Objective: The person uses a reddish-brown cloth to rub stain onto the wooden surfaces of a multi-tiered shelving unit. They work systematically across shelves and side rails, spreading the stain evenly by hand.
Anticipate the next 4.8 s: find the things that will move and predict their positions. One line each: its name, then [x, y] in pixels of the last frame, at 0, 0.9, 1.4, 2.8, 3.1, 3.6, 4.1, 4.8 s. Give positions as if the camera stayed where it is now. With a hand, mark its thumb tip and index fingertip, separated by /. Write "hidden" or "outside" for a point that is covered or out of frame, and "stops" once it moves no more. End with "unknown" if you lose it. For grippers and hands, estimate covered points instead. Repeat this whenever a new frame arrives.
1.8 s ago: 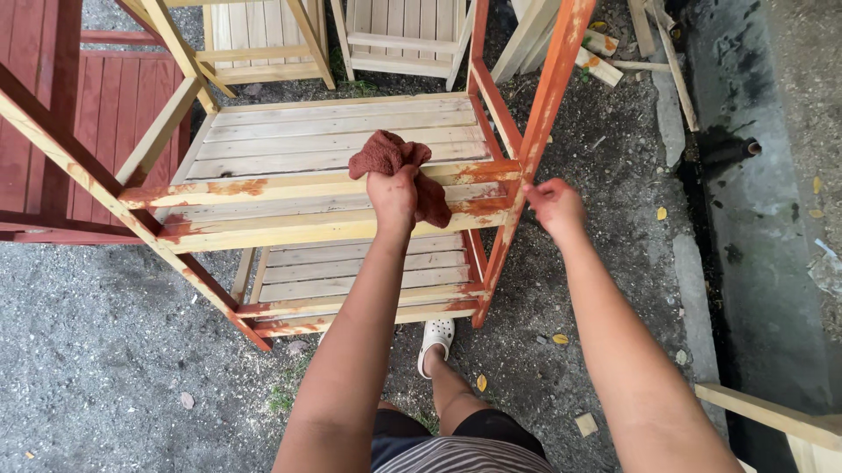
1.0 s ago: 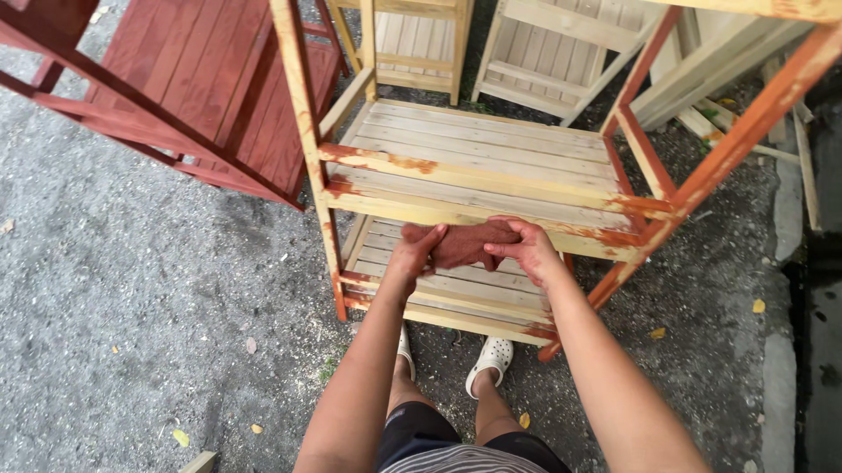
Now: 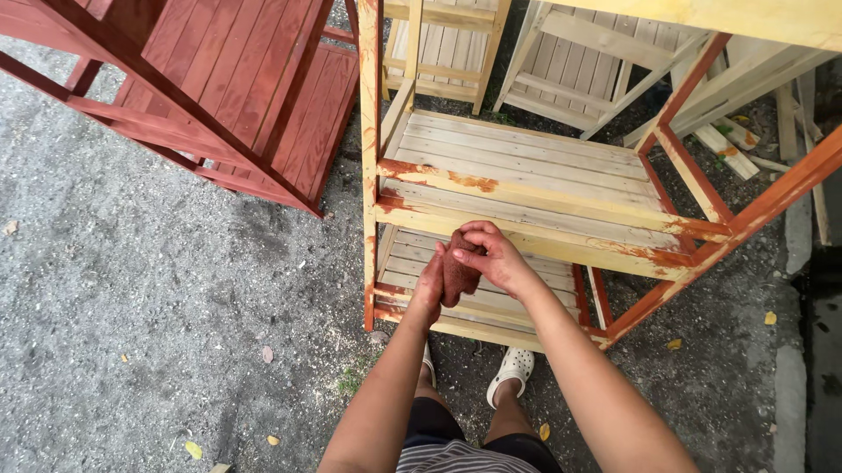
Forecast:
reddish-brown cloth: [459, 267] [451, 280] [488, 339] [485, 391] [486, 373] [497, 353] [489, 366] [484, 320]
left hand: [437, 242]/[463, 243] [413, 253]/[465, 236] [479, 337]/[484, 296] [472, 386]/[479, 359] [478, 363]/[476, 349] [490, 351]/[492, 328] [481, 360]/[483, 339] [500, 333]/[494, 315]
right hand: [457, 257]/[458, 248] [444, 278]/[449, 260] [496, 319]/[488, 299] [512, 392]/[505, 380] [533, 375]/[531, 366] [527, 355]/[534, 325] [536, 358]/[535, 322] [535, 356]/[531, 317]

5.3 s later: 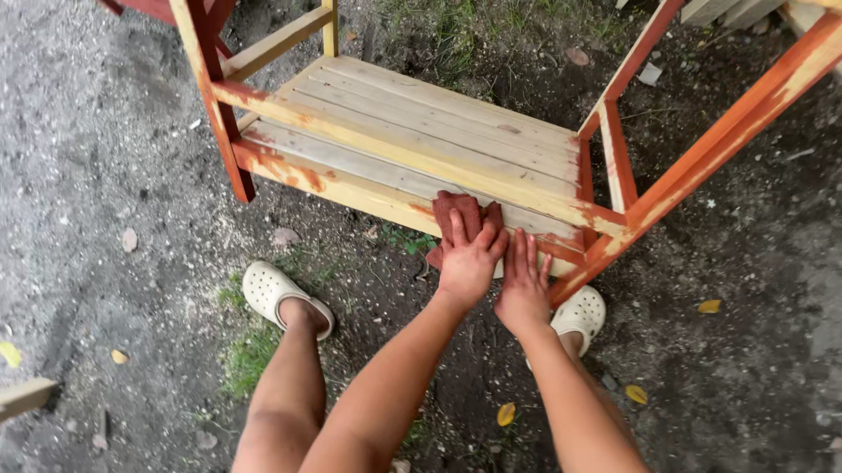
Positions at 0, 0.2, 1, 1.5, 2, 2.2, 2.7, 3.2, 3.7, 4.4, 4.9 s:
reddish-brown cloth: [463, 221] [434, 214] [265, 156] [412, 204] [343, 180] [269, 155] [334, 175] [393, 194] [264, 157] [530, 243] [456, 218]
left hand: [491, 257]/[504, 229] [438, 247]/[462, 220] [294, 173]/[285, 157] [430, 233]/[439, 218] [365, 204]/[365, 181] [297, 173]/[294, 142] [355, 194]/[354, 178] [417, 219]/[418, 178] [282, 153]/[279, 139] [552, 273]/[553, 249] [456, 244]/[473, 205]
right hand: [505, 288]/[513, 237] [489, 283]/[519, 242] [473, 263]/[524, 238] [483, 273]/[522, 237] [489, 270]/[529, 238] [490, 269]/[531, 238] [484, 270]/[524, 237] [493, 279]/[527, 236] [491, 278]/[524, 238] [580, 278]/[584, 249] [530, 258]/[555, 218]

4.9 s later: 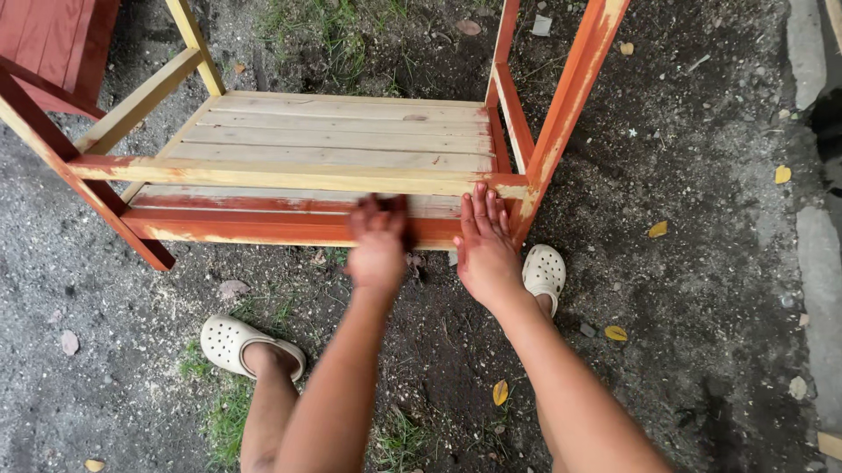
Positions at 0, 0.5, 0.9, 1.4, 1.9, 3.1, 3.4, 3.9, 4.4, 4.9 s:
reddish-brown cloth: [383, 219] [428, 227] [431, 231] [177, 236] [377, 244] [237, 242] [196, 243] [406, 247] [495, 277] [392, 233]
left hand: [391, 245]/[396, 202] [451, 251]/[453, 217] [453, 250]/[455, 213] [154, 251]/[140, 228] [402, 237]/[375, 237] [227, 238]/[205, 237] [159, 225]/[133, 229] [405, 233]/[377, 245] [482, 247]/[481, 241] [395, 222]/[360, 231]
right hand: [459, 238]/[470, 193] [476, 249]/[465, 190] [474, 238]/[468, 188] [412, 248]/[399, 228] [378, 203]/[369, 191] [330, 240]/[326, 199] [378, 259]/[372, 203] [504, 236]/[507, 203] [561, 241]/[561, 216] [534, 246]/[531, 227]

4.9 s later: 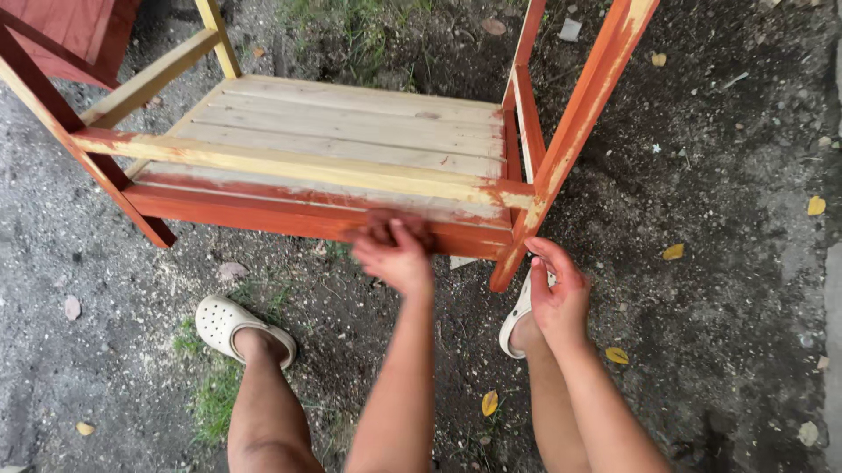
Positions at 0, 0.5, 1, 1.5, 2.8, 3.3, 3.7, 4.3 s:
reddish-brown cloth: [395, 233] [440, 252] [304, 227] [515, 260] [150, 188] [373, 214] [500, 230] [130, 217]
left hand: [398, 222]/[363, 227] [428, 242]/[427, 243] [294, 211]/[280, 222] [515, 257]/[482, 246] [170, 181]/[160, 178] [397, 223]/[387, 207] [524, 253]/[519, 229] [136, 208]/[127, 204]
right hand: [537, 260]/[536, 240] [550, 265]/[547, 249] [534, 261]/[533, 245] [582, 267]/[577, 251] [413, 251]/[408, 243] [473, 256]/[469, 246] [588, 258]/[593, 246] [482, 251]/[483, 240]

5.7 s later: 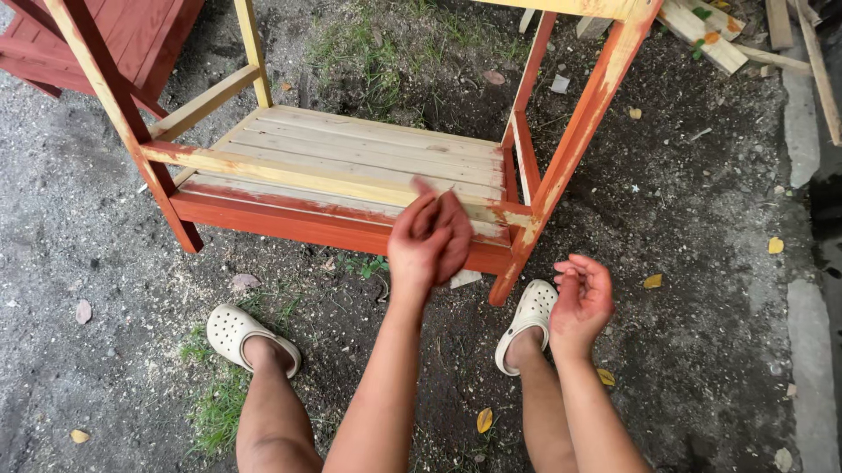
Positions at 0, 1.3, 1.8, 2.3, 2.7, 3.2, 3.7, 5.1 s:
reddish-brown cloth: [441, 229] [181, 158] [323, 190] [205, 174] [184, 166] [286, 185] [447, 216] [527, 238]
left hand: [449, 226]/[435, 193] [187, 155]/[168, 142] [322, 185]/[302, 188] [189, 155]/[166, 148] [157, 144]/[143, 139] [277, 171]/[262, 171] [450, 206]/[436, 201] [547, 249]/[541, 235]
right hand: [573, 271]/[574, 259] [355, 181]/[366, 172] [368, 173]/[395, 194] [360, 181]/[378, 191] [365, 184]/[379, 185] [442, 162]/[432, 157] [528, 197]/[515, 189] [590, 242]/[578, 234]

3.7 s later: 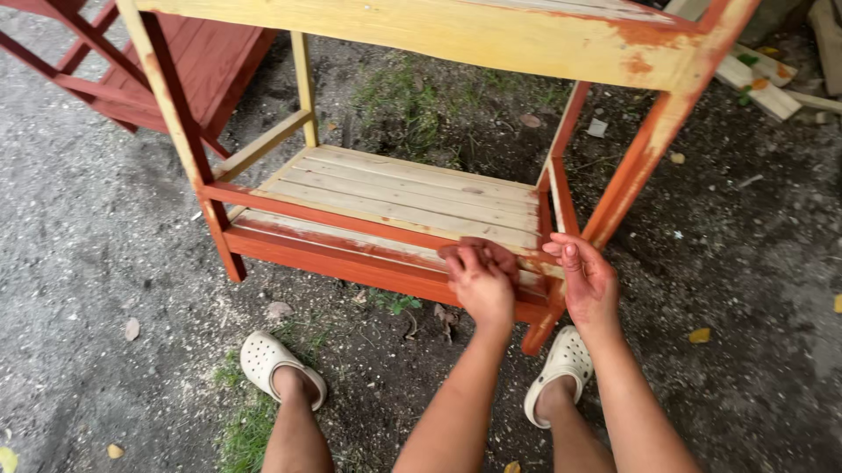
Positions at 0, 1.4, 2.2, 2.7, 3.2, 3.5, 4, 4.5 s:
reddish-brown cloth: [483, 260] [564, 287] [521, 272] [269, 215] [338, 224] [492, 263] [509, 271] [227, 211]
left hand: [487, 251]/[472, 245] [586, 299]/[580, 285] [528, 269]/[512, 256] [263, 195]/[253, 198] [337, 220]/[322, 215] [502, 262]/[482, 248] [505, 268]/[496, 259] [214, 189]/[201, 195]
right hand: [568, 248]/[554, 238] [632, 297]/[620, 287] [603, 286]/[596, 279] [503, 271]/[502, 267] [482, 273]/[483, 267] [573, 282]/[572, 277] [605, 302]/[605, 299] [491, 280]/[492, 276]

